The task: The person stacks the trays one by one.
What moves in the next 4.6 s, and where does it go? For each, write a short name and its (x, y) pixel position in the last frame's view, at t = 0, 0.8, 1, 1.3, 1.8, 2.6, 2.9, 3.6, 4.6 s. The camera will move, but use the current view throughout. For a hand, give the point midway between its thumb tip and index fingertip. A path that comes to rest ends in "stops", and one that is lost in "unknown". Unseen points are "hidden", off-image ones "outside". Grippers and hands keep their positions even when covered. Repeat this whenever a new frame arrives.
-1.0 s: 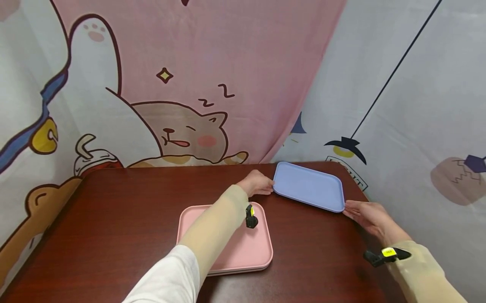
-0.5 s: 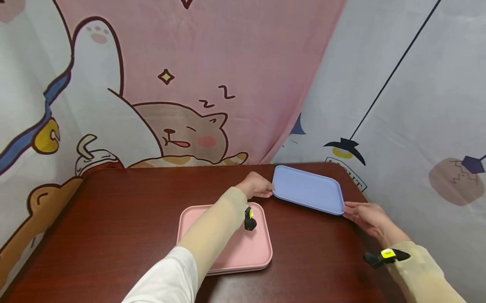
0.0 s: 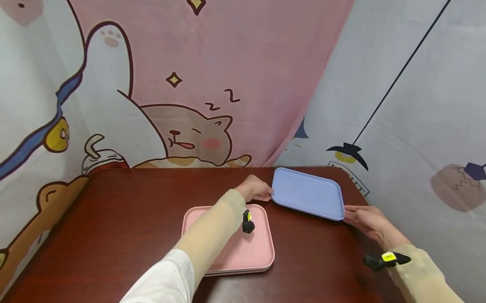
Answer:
blue tray: (308, 194) (303, 186) (301, 186) (298, 187) (293, 188) (283, 189) (274, 190) (260, 193) (244, 199)
left hand: (279, 193) (272, 182) (273, 180) (272, 180) (265, 181) (251, 184) (243, 184) (227, 192) (207, 203)
right hand: (350, 211) (346, 205) (345, 205) (342, 206) (336, 202) (326, 198) (318, 198) (306, 197) (291, 200)

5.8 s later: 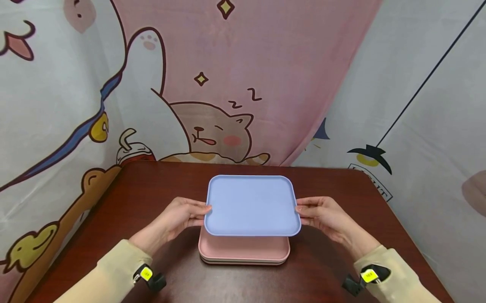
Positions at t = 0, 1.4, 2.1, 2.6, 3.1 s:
blue tray: (252, 205) (246, 221) (247, 226) stops
left hand: (217, 209) (213, 223) (213, 228) stops
right hand: (300, 208) (294, 224) (294, 227) stops

